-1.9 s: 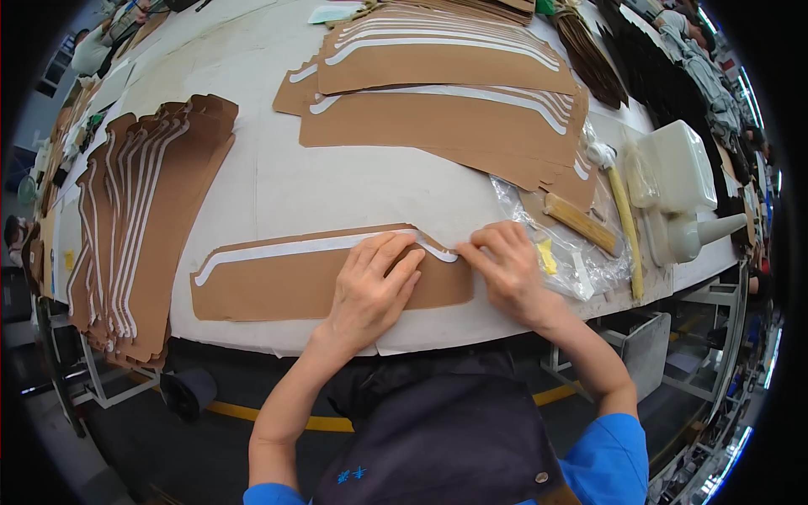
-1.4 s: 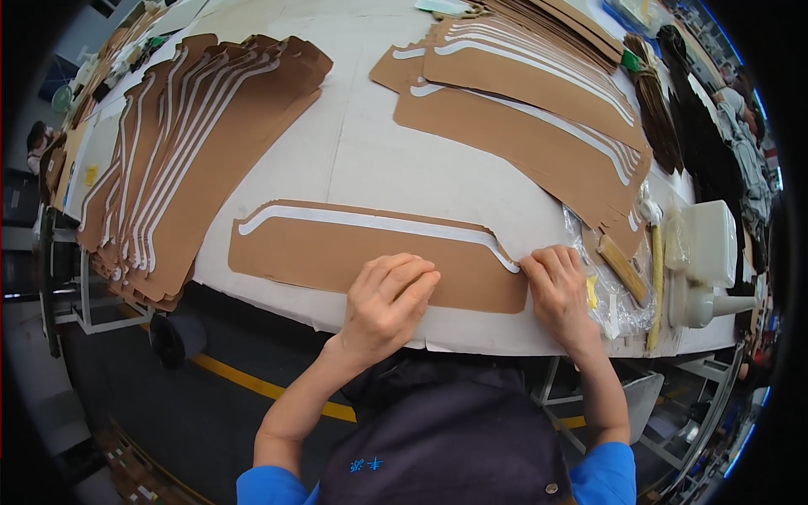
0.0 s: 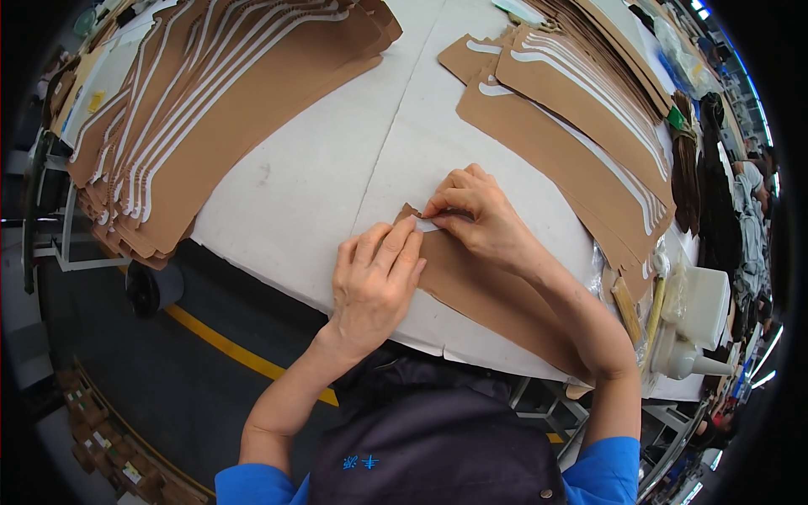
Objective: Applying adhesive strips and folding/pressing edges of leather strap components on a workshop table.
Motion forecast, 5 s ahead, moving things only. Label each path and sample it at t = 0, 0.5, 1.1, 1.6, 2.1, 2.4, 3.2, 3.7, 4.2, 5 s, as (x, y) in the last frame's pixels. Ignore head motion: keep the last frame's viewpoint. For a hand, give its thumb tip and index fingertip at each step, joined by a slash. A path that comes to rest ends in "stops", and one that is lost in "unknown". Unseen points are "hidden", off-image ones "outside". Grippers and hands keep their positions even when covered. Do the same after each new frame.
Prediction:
brown leather panel with white strip: (495, 290) (499, 294) (500, 290) (504, 295) (432, 264) (439, 263) (420, 259) (415, 262) (411, 259) (405, 260)
flat tan folding tool with gray taped end: (627, 311) (627, 311) (627, 311) (627, 311) (625, 309) (614, 308) (580, 318) (578, 317) (578, 301) (574, 274)
left hand: (415, 263)/(416, 231) (408, 260)/(413, 227) (403, 252)/(417, 217) (395, 233)/(400, 196) (286, 183)/(292, 172) (442, 223)/(451, 208) (491, 327)/(513, 299) (491, 335)/(515, 308) (493, 336)/(513, 305) (491, 336)/(506, 302)
right hand: (437, 220)/(430, 218) (454, 230)/(425, 224) (465, 227)/(438, 222) (459, 240)/(426, 218) (617, 327)/(630, 304) (604, 321)/(619, 294) (555, 330)/(550, 300) (546, 338)/(541, 309) (546, 325)/(537, 300) (546, 312)/(535, 291)

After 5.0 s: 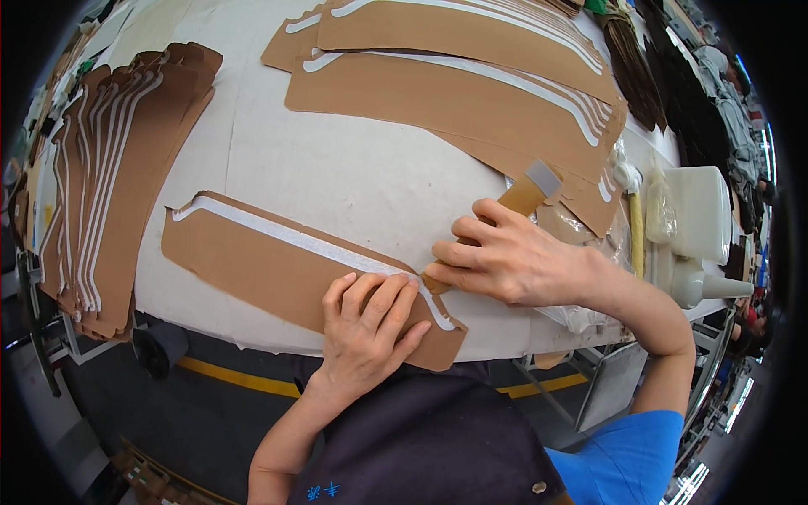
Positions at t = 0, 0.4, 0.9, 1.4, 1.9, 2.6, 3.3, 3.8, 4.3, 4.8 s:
brown leather panel with white strip: (298, 270) (295, 273) (285, 271) (278, 280) (267, 282) (267, 302) (268, 317) (262, 322) (291, 340) (319, 338)
flat tan folding tool with gray taped end: (492, 227) (468, 208) (422, 195) (312, 184) (209, 182) (147, 208) (105, 237) (112, 233) (143, 388) (591, 269)
left hand: (417, 322)/(414, 284) (412, 321)/(400, 283) (380, 305)/(366, 269) (331, 278)/(313, 249) (288, 254)/(251, 219) (289, 264)/(245, 233) (283, 274)/(244, 252) (278, 273)/(242, 254) (258, 271)/(238, 244) (254, 254)/(248, 230)
right hand: (468, 283)/(442, 263) (455, 273)/(429, 262) (425, 257)/(398, 250) (385, 226)/(344, 234) (323, 191)/(285, 208) (290, 187)/(249, 207) (269, 198)/(249, 219) (247, 212)/(228, 232) (441, 171)/(416, 133) (558, 204)/(564, 171)

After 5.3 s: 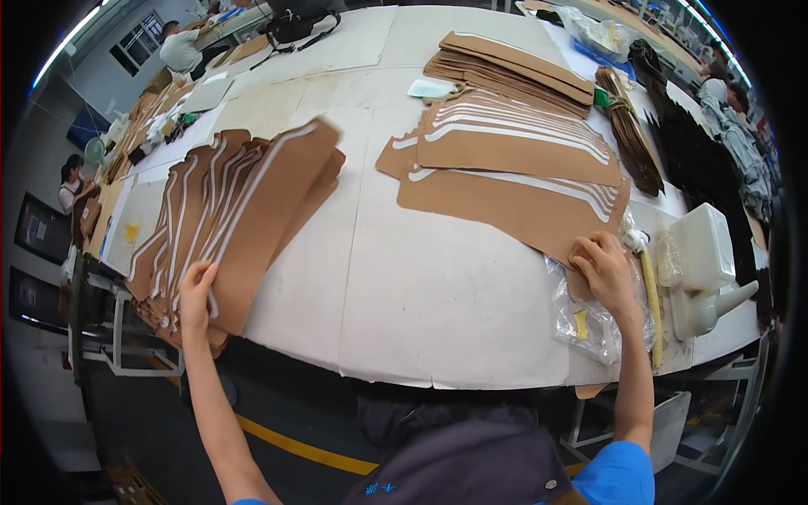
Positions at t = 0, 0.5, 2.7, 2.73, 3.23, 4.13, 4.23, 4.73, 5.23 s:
brown leather panel with white strip: (520, 151) (521, 156) (484, 289) (488, 287) (416, 314) (421, 315) (422, 316) (425, 322) (412, 315)
left hand: (214, 268)/(214, 265) (290, 237)/(280, 219) (383, 301)/(399, 272) (381, 306)/(398, 273) (438, 285)/(441, 254) (499, 307)/(504, 305) (499, 308)/(505, 307) (495, 308)/(503, 308) (479, 321)/(492, 303)
right hand: (578, 260)/(579, 241) (466, 179)/(465, 170) (400, 317)/(399, 289) (403, 302)/(402, 273) (508, 309)/(505, 298) (518, 314)/(517, 312) (519, 315)/(518, 312) (525, 335)/(517, 323) (521, 323)/(506, 299)

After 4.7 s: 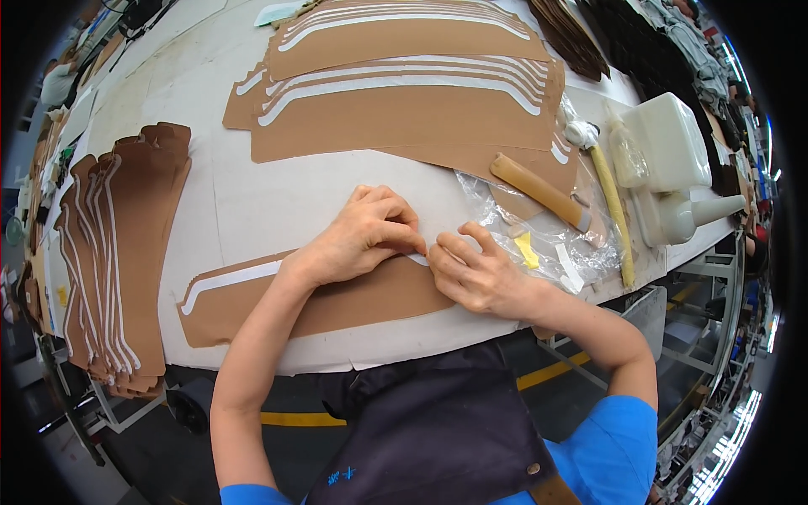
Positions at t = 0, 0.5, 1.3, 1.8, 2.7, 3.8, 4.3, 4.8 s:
brown leather panel with white strip: (322, 297) (305, 294) (370, 291) (369, 300) (358, 303) (363, 292) (371, 296) (350, 282)
left hand: (406, 254)/(417, 252) (391, 274)/(398, 251) (303, 316)/(301, 303) (286, 308)/(268, 295) (281, 309)/(256, 289) (271, 301)/(252, 278) (259, 299)/(234, 278) (204, 292)/(202, 288)
right hand: (455, 276)/(440, 266) (446, 263)/(417, 241) (566, 259)/(559, 252) (273, 252)/(280, 236) (288, 262)/(262, 271) (309, 247)/(271, 266) (295, 268)/(253, 261) (537, 214)/(538, 178)

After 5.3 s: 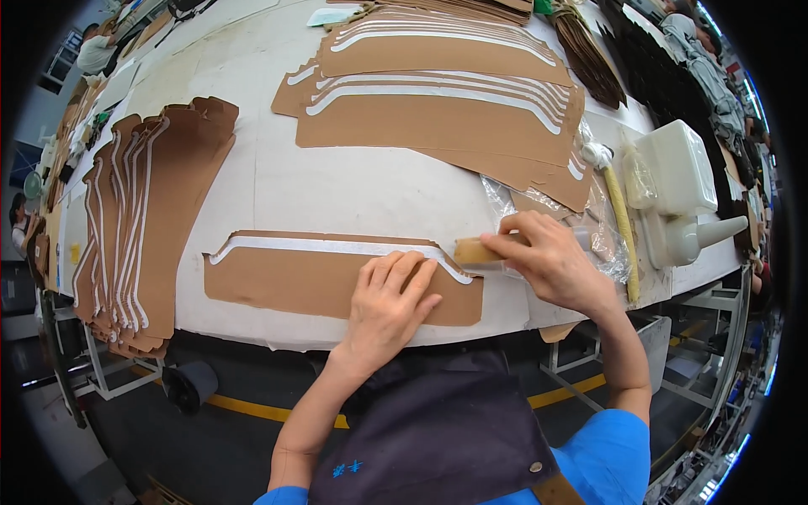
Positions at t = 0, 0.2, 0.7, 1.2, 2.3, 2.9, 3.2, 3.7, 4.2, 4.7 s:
brown leather panel with white strip: (338, 275) (341, 273) (341, 284) (345, 286) (340, 289) (334, 290) (328, 289) (319, 289) (316, 290) (325, 287)
flat tan folding tool with gray taped end: (520, 246) (511, 242) (507, 254) (500, 236) (470, 220) (432, 209) (401, 203) (345, 189) (289, 179) (368, 180)
left hand: (432, 297)/(432, 265) (437, 299)/(434, 265) (434, 311)/(434, 275) (432, 310)/(434, 277) (429, 320)/(419, 287) (403, 315)/(383, 280) (382, 306)/(360, 272) (311, 279)/(289, 250) (292, 266)/(264, 240) (302, 269)/(267, 245)
right hand: (514, 257)/(493, 231) (511, 259)/(481, 245) (497, 280)/(473, 267) (489, 270)/(466, 258) (465, 267)/(461, 262) (433, 253)/(430, 252) (408, 241)/(397, 244) (356, 218)/(333, 228) (296, 204)/(278, 214) (372, 203)/(344, 195)

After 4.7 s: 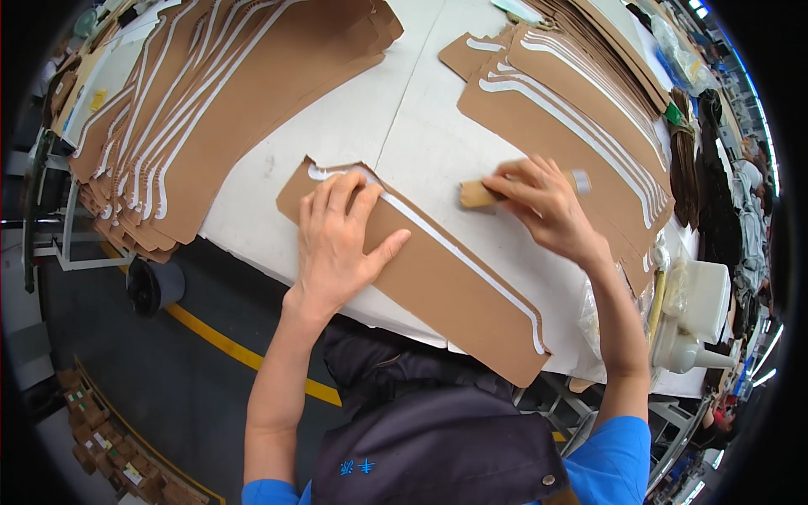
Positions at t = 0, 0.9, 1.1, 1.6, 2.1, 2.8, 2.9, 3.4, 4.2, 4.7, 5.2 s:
brown leather panel with white strip: (419, 265) (444, 303) (445, 301) (451, 309) (450, 312) (451, 313) (452, 313) (449, 316) (465, 316) (468, 304) (474, 315)
flat tan folding tool with gray taped end: (525, 188) (478, 296) (460, 310) (459, 314) (456, 313) (467, 322) (468, 321) (476, 330) (456, 317) (445, 295) (470, 323)
left hand: (398, 233)/(374, 189) (409, 237)/(412, 228) (412, 237)/(410, 228) (417, 239)/(417, 225) (421, 236)/(430, 227) (438, 249)/(433, 239) (438, 252)/(438, 237) (440, 264)/(449, 260) (435, 259)/(447, 251) (446, 245)/(459, 243) (426, 256)/(435, 241)
right hand: (506, 206)/(487, 185) (449, 315)/(431, 276) (433, 325)/(425, 281) (440, 329)/(428, 278) (431, 329)/(425, 277) (436, 327)/(444, 284) (436, 327)/(444, 284) (443, 338)/(454, 292) (409, 321)/(428, 280) (399, 304)/(418, 261) (415, 330)/(438, 292)

